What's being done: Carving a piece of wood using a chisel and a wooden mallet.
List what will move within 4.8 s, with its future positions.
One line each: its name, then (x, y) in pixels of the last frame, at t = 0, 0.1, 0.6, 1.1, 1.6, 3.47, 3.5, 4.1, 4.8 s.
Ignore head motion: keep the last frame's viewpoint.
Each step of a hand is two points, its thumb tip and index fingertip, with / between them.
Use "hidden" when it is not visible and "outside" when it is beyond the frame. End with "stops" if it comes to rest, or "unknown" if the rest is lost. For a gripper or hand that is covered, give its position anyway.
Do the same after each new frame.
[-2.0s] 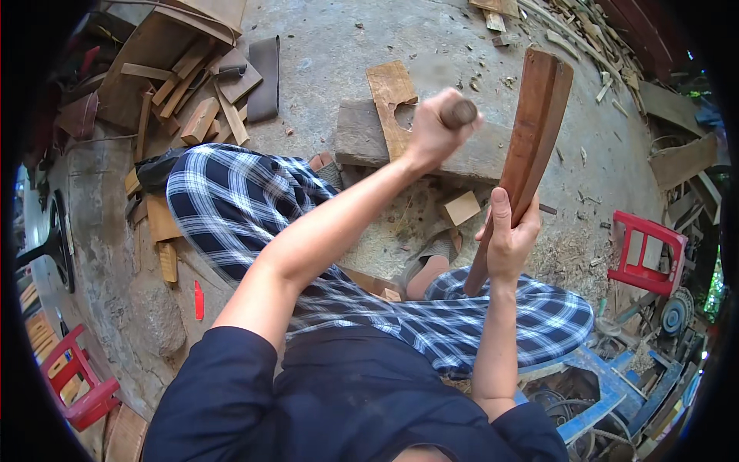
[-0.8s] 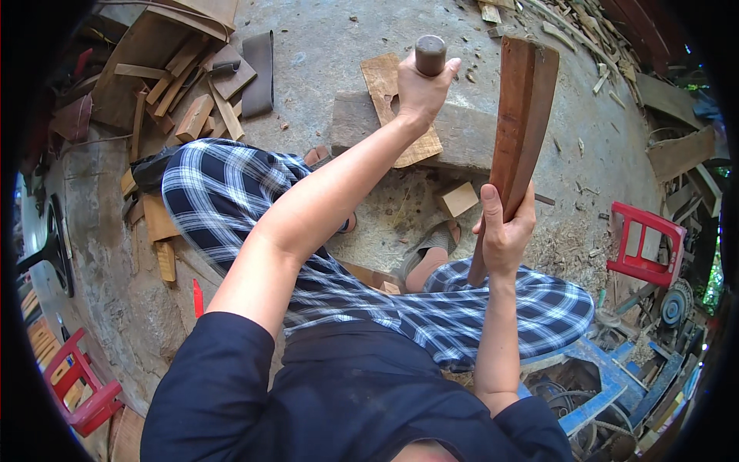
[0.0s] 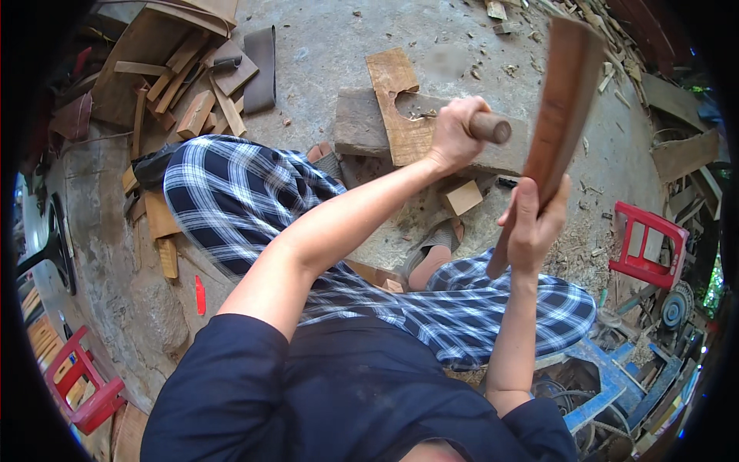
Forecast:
wooden-handled chisel: (476, 124) (455, 88) (449, 68) (481, 108) (451, 88) (477, 107) (479, 108) (487, 114) (487, 117)
long reddish-brown wooden mallet: (546, 156) (524, 157) (531, 160) (544, 147) (524, 164) (568, 154) (573, 155) (557, 174) (539, 178)
left hand: (490, 128)/(487, 115) (481, 93)/(467, 88) (483, 77)/(466, 72) (499, 116)/(492, 101) (483, 95)/(468, 93) (496, 120)/(491, 105) (497, 121)/(492, 106) (500, 118)/(495, 106) (500, 122)/(499, 109)
right hand: (527, 177)/(531, 174) (507, 173)/(512, 172) (517, 175)/(516, 174) (523, 168)/(531, 166) (505, 180)/(510, 181) (555, 183)/(533, 155) (566, 189)/(543, 149) (563, 179)/(539, 160) (540, 180)/(524, 167)

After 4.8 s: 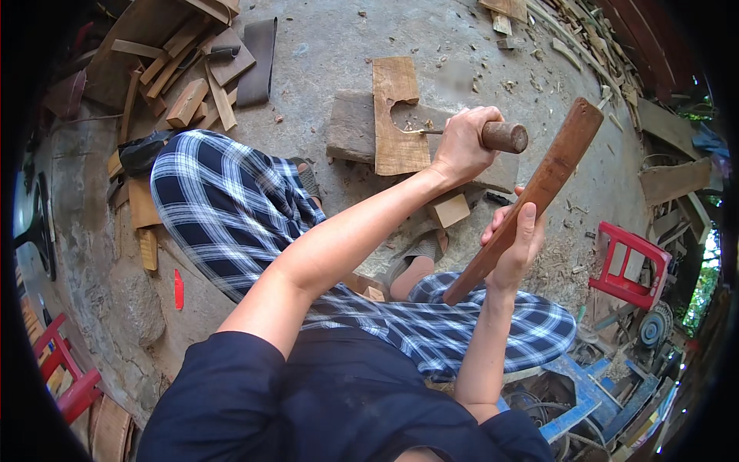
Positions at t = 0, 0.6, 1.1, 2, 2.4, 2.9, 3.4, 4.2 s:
wooden-handled chisel: (485, 135) (486, 127) (470, 122) (464, 94) (476, 137) (433, 69) (473, 115) (466, 128)
long reddish-brown wooden mallet: (532, 201) (579, 197) (533, 174) (568, 179) (556, 185) (518, 186) (572, 183) (515, 179)
left hand: (498, 142)/(498, 129) (500, 138)/(500, 123) (486, 132)/(484, 119) (491, 107)/(480, 101) (489, 145)/(490, 134) (467, 82)/(453, 81) (495, 129)/(488, 116) (480, 136)/(480, 125)
right hand: (533, 204)/(517, 189) (568, 202)/(557, 172) (517, 178)/(520, 183) (560, 185)/(547, 172) (534, 196)/(540, 191) (504, 186)/(502, 191) (559, 192)/(546, 179) (496, 188)/(505, 191)

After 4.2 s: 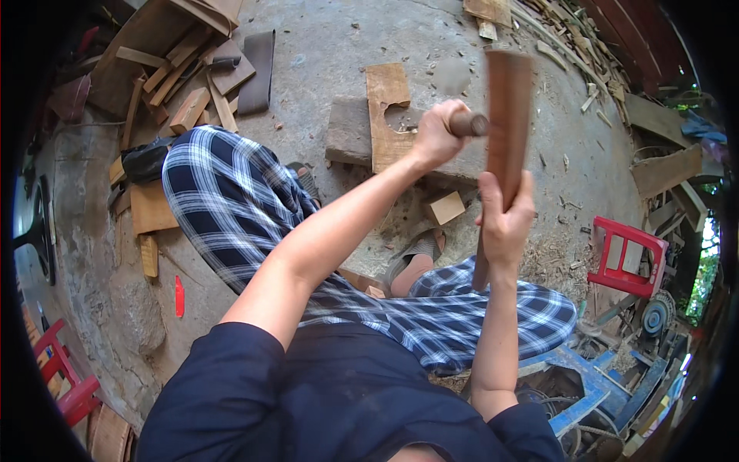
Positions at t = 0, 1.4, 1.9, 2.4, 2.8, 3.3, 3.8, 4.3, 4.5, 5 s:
wooden-handled chisel: (457, 125) (453, 114) (441, 78) (463, 102) (467, 120) (464, 172) (437, 88) (439, 109) (388, 84) (416, 70)
long reddish-brown wooden mallet: (505, 165) (495, 156) (500, 167) (531, 149) (538, 154) (510, 185) (505, 183) (484, 149) (497, 169) (491, 166)
left hand: (471, 131)/(469, 121) (473, 124)/(470, 109) (468, 96)/(456, 88) (488, 115)/(482, 102) (484, 131)/(479, 119) (472, 175)/(472, 167) (467, 102)/(454, 100) (470, 117)/(466, 107) (406, 57)/(395, 62) (450, 76)/(432, 76)
right hand: (487, 173)/(496, 178) (475, 165)/(489, 164) (486, 172)/(490, 178) (514, 147)/(523, 153) (513, 163)/(523, 166) (495, 182)/(500, 185) (493, 181)/(492, 189) (462, 158)/(488, 149) (477, 168)/(485, 169) (472, 171)/(478, 176)

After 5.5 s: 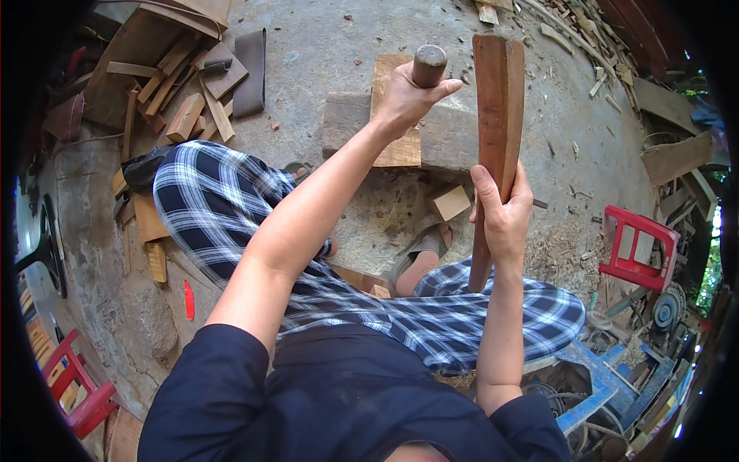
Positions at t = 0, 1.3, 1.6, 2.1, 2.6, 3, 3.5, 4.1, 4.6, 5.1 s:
wooden-handled chisel: (426, 74) (424, 68) (459, 105) (458, 130) (422, 65) (460, 104) (455, 128) (428, 68) (447, 119) (414, 57)
long reddish-brown wooden mallet: (498, 158) (504, 182) (552, 155) (502, 158) (502, 172) (563, 151) (499, 155) (507, 170) (501, 149) (505, 172)
left hand: (461, 84)/(443, 88) (458, 74)/(441, 82) (489, 116)/(477, 110) (485, 140)/(479, 126) (460, 73)/(441, 78) (487, 117)/(474, 103) (480, 139)/(475, 119) (460, 76)/(442, 83) (474, 126)/(464, 112) (449, 62)/(435, 70)
right hand: (476, 167)/(484, 170) (489, 178)/(489, 184) (515, 168)/(522, 163) (477, 166)/(498, 165) (485, 178)/(490, 179) (529, 161)/(537, 154) (477, 163)/(499, 162) (487, 174)/(494, 176) (469, 162)/(497, 153) (486, 172)/(492, 175)

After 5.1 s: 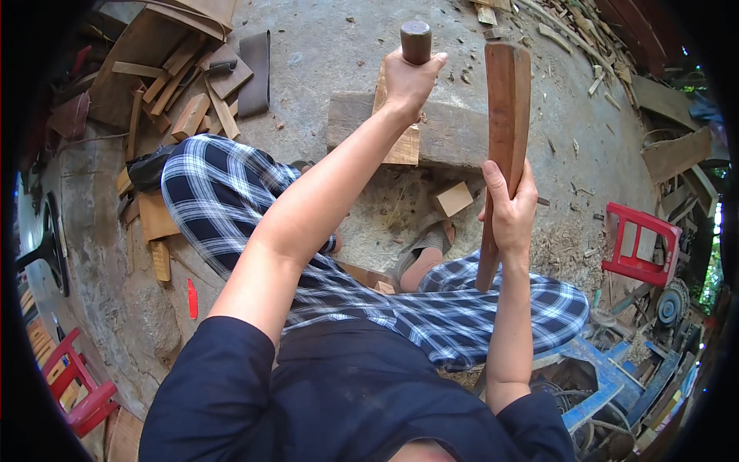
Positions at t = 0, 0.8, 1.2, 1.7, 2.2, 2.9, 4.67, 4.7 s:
wooden-handled chisel: (416, 54) (463, 111) (464, 127) (405, 70) (429, 73) (461, 131) (387, 57) (386, 54)
long reddish-brown wooden mallet: (506, 162) (514, 143) (505, 152) (500, 172) (500, 162) (505, 153) (499, 157) (499, 159)
left hand: (449, 59)/(436, 67) (486, 121)/(479, 105) (486, 142)/(481, 126) (443, 64)/(430, 71) (457, 79)/(445, 86) (481, 140)/(475, 123) (426, 55)/(413, 56) (417, 45)/(403, 49)
right hand: (487, 161)/(494, 165) (490, 147)/(508, 146) (480, 162)/(506, 158) (478, 176)/(491, 180) (477, 166)/(489, 171) (484, 162)/(508, 159) (476, 166)/(492, 162) (474, 167)/(491, 164)

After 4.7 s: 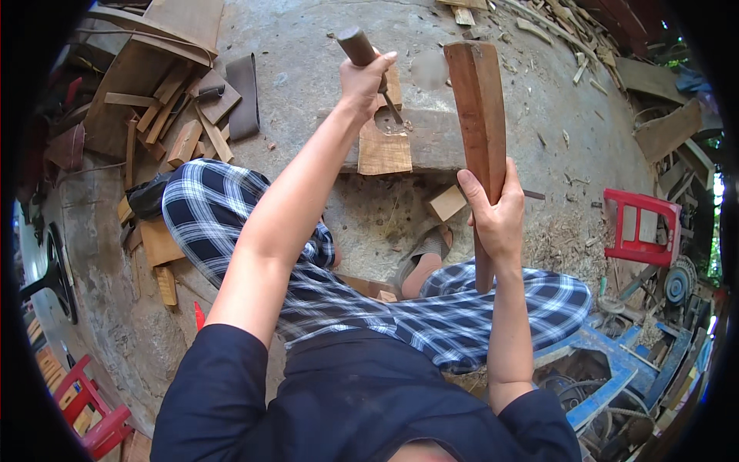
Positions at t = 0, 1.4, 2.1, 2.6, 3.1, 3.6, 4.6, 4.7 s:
wooden-handled chisel: (368, 66) (388, 68) (426, 84) (427, 98) (354, 94) (408, 76) (430, 102) (442, 99)
long reddish-brown wooden mallet: (486, 159) (484, 157) (483, 120) (499, 118) (475, 158) (502, 142) (484, 131) (500, 120)
left hand: (397, 55)/(384, 59) (420, 75)/(409, 72) (454, 98)/(445, 91) (448, 114)/(446, 100) (373, 71)/(356, 75) (440, 84)/(428, 87) (460, 102)/(454, 94) (460, 107)/(451, 98)
right hand: (461, 171)/(479, 165) (462, 157)/(472, 159) (457, 117)/(481, 118) (454, 118)/(488, 107) (450, 154)/(466, 154) (476, 148)/(490, 146) (460, 135)/(485, 121) (470, 126)/(492, 117)

